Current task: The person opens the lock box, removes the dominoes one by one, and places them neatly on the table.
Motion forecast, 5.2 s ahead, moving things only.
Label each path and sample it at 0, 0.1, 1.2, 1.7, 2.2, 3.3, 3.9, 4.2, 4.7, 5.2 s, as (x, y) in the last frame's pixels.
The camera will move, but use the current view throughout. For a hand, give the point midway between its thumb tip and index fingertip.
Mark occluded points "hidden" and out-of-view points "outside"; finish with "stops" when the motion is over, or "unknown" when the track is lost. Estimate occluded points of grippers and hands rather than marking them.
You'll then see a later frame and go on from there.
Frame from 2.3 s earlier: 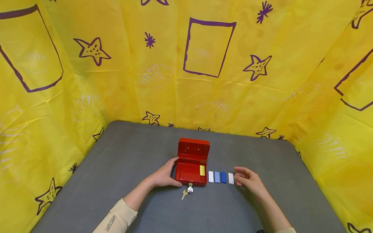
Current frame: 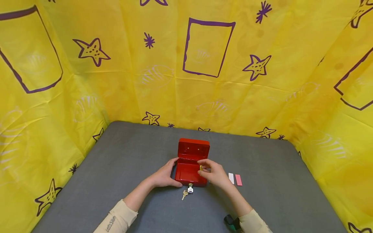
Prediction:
yellow domino: (202, 169) (202, 169) hidden hidden hidden (190, 170) stops
right hand: (196, 169) (195, 169) (192, 172) (189, 173) (185, 175) stops

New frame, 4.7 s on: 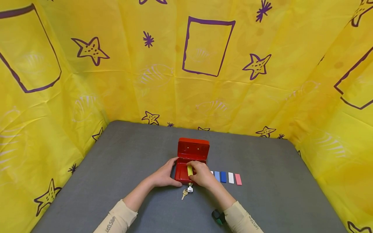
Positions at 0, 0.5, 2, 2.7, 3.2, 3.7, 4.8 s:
yellow domino: (190, 170) (189, 170) (190, 163) (194, 163) (201, 165) (209, 165) (224, 168)
right hand: (185, 172) (185, 172) (188, 165) (192, 164) (199, 165) (207, 166) (224, 169)

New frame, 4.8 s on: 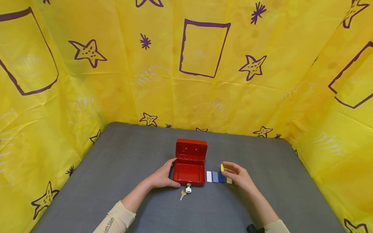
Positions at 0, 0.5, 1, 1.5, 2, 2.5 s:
yellow domino: (222, 168) (230, 170) (237, 173) (242, 176) (243, 178) hidden
right hand: (222, 169) (229, 172) (237, 174) (241, 177) (241, 179) unknown

